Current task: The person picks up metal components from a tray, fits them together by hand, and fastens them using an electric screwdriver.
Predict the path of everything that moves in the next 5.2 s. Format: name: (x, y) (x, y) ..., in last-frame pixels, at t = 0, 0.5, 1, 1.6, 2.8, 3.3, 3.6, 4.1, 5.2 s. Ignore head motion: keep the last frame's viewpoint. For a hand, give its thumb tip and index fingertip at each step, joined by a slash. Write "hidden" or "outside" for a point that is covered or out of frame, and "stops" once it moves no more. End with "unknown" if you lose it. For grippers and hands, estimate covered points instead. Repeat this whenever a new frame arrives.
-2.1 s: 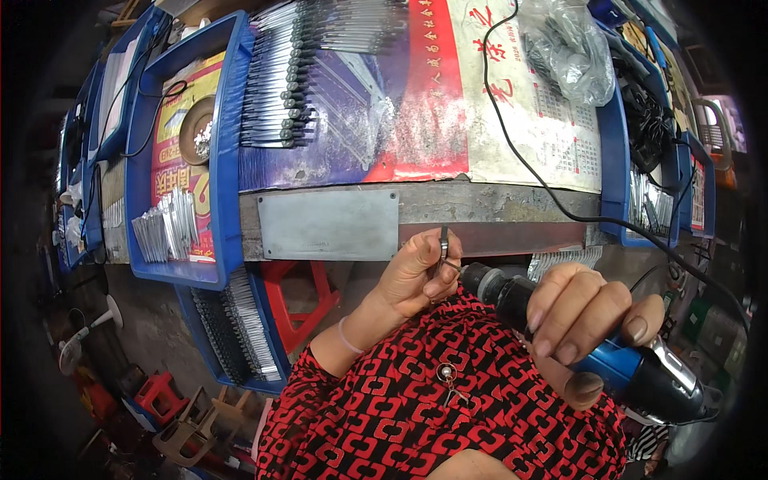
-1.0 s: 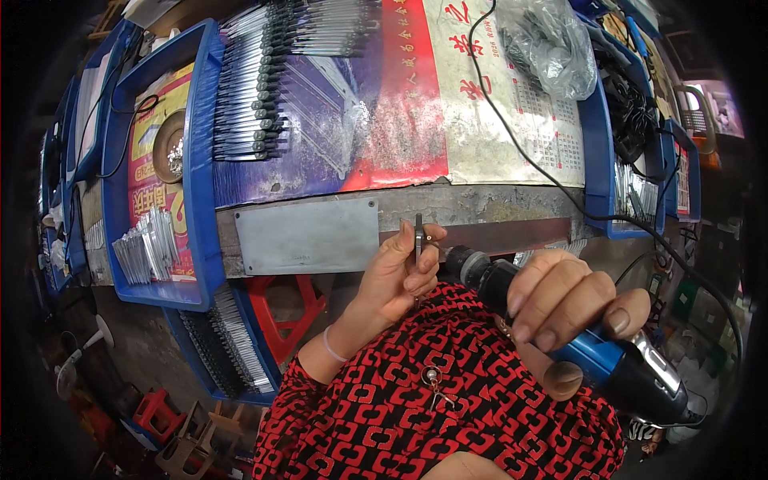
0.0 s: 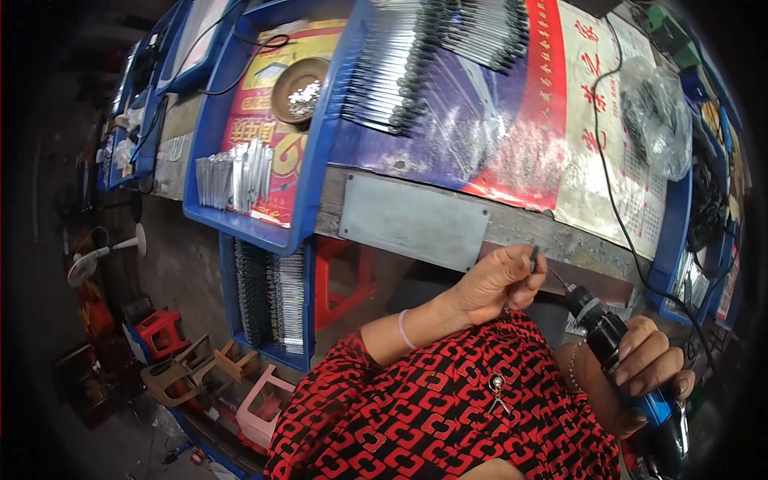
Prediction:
blue and black electric screwdriver: (642, 390) (630, 393) (633, 401) (634, 398) (549, 304) (545, 294) (548, 293) (602, 312) (578, 302)
metal drawing compass with grey head: (533, 264) (518, 271) (504, 280) (513, 277) (491, 301) (499, 302) (499, 299) (467, 287) (485, 290)
left hand: (524, 257)/(538, 271) (508, 257)/(525, 282) (489, 254)/(513, 288) (510, 269)/(517, 278) (480, 285)/(500, 292) (489, 285)/(512, 289) (489, 283)/(515, 288) (478, 289)/(471, 288) (491, 284)/(489, 281)
right hand: (624, 435)/(674, 389) (624, 435)/(673, 389) (617, 439)/(677, 391) (611, 430)/(665, 384) (509, 314)/(525, 274) (508, 309)/(521, 274) (511, 306)/(525, 274) (555, 316)/(581, 278) (533, 308)/(547, 276)

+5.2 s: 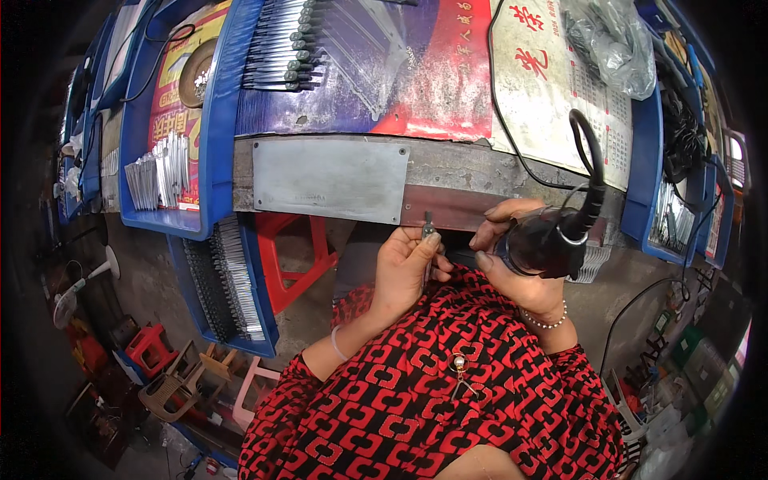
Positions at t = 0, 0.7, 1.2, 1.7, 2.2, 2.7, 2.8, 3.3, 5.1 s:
blue and black electric screwdriver: (534, 244) (460, 211) (560, 252) (483, 318) (483, 320) (466, 318) (466, 319) (485, 318) (458, 155)
metal drawing compass with grey head: (427, 244) (429, 241) (436, 236) (440, 236) (441, 238) (444, 239) (443, 240) (443, 236) (426, 237)
left hand: (432, 236)/(431, 233) (423, 228)/(438, 252) (437, 235)/(453, 248) (443, 241)/(454, 253) (446, 242)/(455, 256) (448, 243)/(453, 260) (448, 245)/(450, 264) (446, 242)/(453, 259) (410, 247)/(413, 220)
right hand: (477, 257)/(490, 217) (451, 237)/(446, 202) (496, 263)/(523, 202) (464, 343)/(480, 311) (460, 345)/(479, 314) (441, 330)/(457, 298) (444, 323)/(456, 299) (472, 329)/(487, 294) (460, 182)/(471, 137)

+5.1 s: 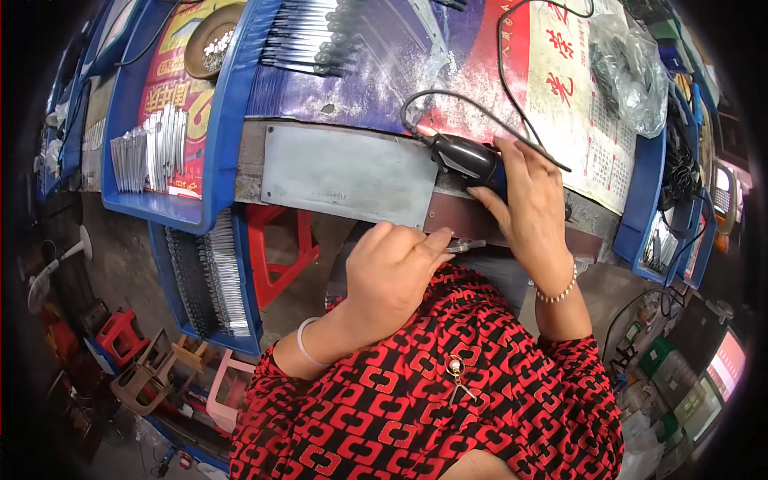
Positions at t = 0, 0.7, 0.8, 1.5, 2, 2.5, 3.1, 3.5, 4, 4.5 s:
blue and black electric screwdriver: (486, 168) (504, 175) (504, 175) (504, 175) (504, 175) (504, 175) (494, 170) (517, 171) (606, 292) (533, 349)
metal drawing compass with grey head: (454, 248) (449, 252) (446, 253) (450, 243) (447, 249) (446, 237) (431, 228) (446, 239) (431, 246) (446, 243)
left hand: (436, 256)/(442, 230) (444, 257)/(455, 245) (439, 260)/(452, 250) (445, 243)/(453, 234) (438, 248)/(451, 239) (445, 228)/(465, 229) (429, 241)/(432, 222) (425, 254)/(439, 222) (435, 251)/(437, 241) (452, 244)/(459, 258)
right hand: (482, 194)/(502, 153) (437, 278)/(447, 284) (435, 281)/(443, 287) (440, 263)/(434, 273) (435, 270)/(428, 279) (443, 261)/(435, 269) (505, 202)/(513, 165) (518, 201)/(531, 144) (575, 316)/(623, 240) (497, 383)/(565, 337)

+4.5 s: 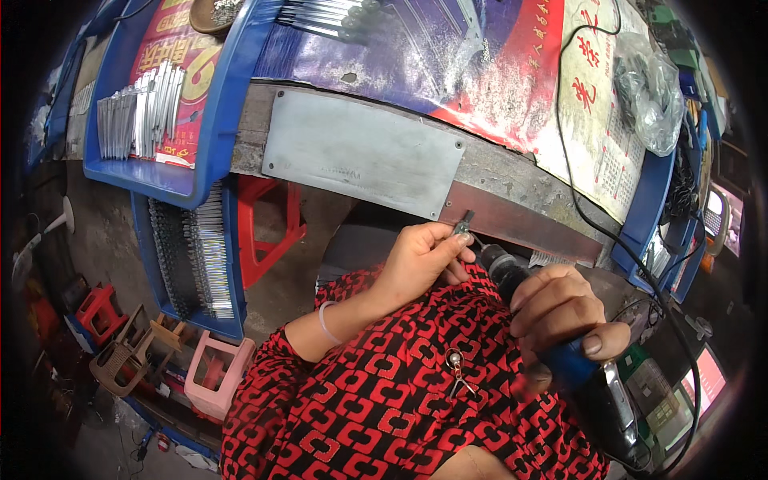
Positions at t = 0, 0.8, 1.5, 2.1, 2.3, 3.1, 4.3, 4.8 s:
blue and black electric screwdriver: (564, 354) (535, 352) (555, 358) (551, 347) (548, 344) (556, 238) (585, 239) (609, 232)
metal drawing compass with grey head: (458, 234) (463, 236) (464, 237) (463, 238) (461, 236) hidden (481, 263) (555, 259)
left hand: (465, 236)/(469, 251) (466, 242)/(474, 245) (465, 242)/(475, 246) (465, 243)/(475, 247) (464, 242)/(471, 250) (460, 274)/(478, 253) (466, 274)/(482, 255) (561, 258)/(545, 269)
right hand: (522, 386)/(599, 344) (491, 361)/(535, 337) (520, 373)/(568, 339) (519, 352)/(551, 322) (512, 370)/(561, 316) (525, 269)/(515, 218) (547, 285)/(537, 214) (598, 265)/(582, 216)

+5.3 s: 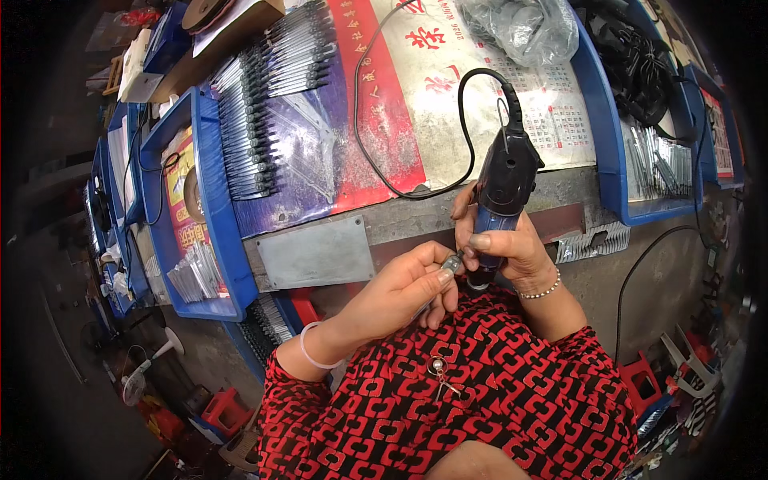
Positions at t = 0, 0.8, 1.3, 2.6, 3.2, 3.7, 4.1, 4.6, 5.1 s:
blue and black electric screwdriver: (499, 206) (479, 207) (432, 247) (396, 279) (493, 261) (517, 249) (532, 236) (529, 222) (521, 212)
metal drawing compass with grey head: (448, 268) (430, 267) (291, 311) hidden hidden hidden hidden hidden hidden
left hand: (450, 270)/(458, 273) (431, 279)/(430, 251) (293, 317)/(295, 312) (232, 452)/(213, 431) outside/(307, 470) (338, 472)/(337, 429) (319, 199)/(314, 171) (349, 181)/(351, 152) (338, 197)/(341, 169)
right hand: (480, 242)/(459, 210) (458, 239)/(443, 211) (418, 267)/(410, 224) (386, 310)/(385, 240) (465, 290)/(468, 230) (485, 275)/(490, 216) (496, 261)/(505, 199) (492, 251)/(498, 187) (487, 239)/(498, 178)

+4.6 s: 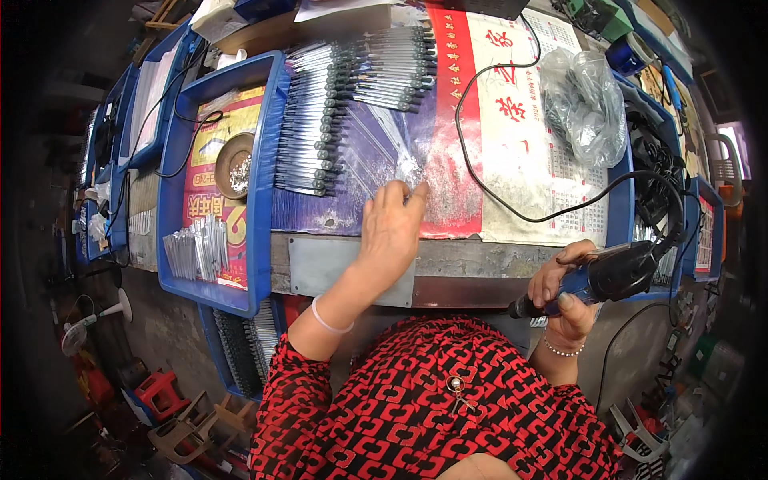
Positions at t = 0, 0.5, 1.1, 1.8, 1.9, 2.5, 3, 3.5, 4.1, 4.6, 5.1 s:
blue and black electric screwdriver: (588, 282) (583, 274) (578, 271) (578, 265) (580, 264) (580, 276) (591, 268) (517, 220) (518, 235) (534, 257) (487, 189)
metal drawing compass with grey head: hidden hidden hidden (389, 109) (394, 105) (402, 108) (431, 259) (404, 268) (412, 228) (416, 226) (399, 255)
left hand: (411, 211)/(422, 185) (394, 223)/(405, 197) (400, 219)/(412, 197) (397, 127)/(398, 108) (400, 123)/(403, 107) (406, 117)/(402, 105) (435, 261)/(440, 251) (404, 259)/(414, 255) (409, 215)/(423, 217) (415, 221)/(425, 230) (389, 235)/(402, 239)
right hand: (561, 299)/(566, 253) (560, 289)/(564, 246) (552, 291)/(556, 246) (545, 286)/(548, 243) (544, 285)/(549, 244) (541, 297)/(554, 251) (576, 264)/(604, 217) (481, 211)/(518, 165) (496, 241)/(529, 178) (536, 268)/(571, 189) (447, 176)/(479, 134)

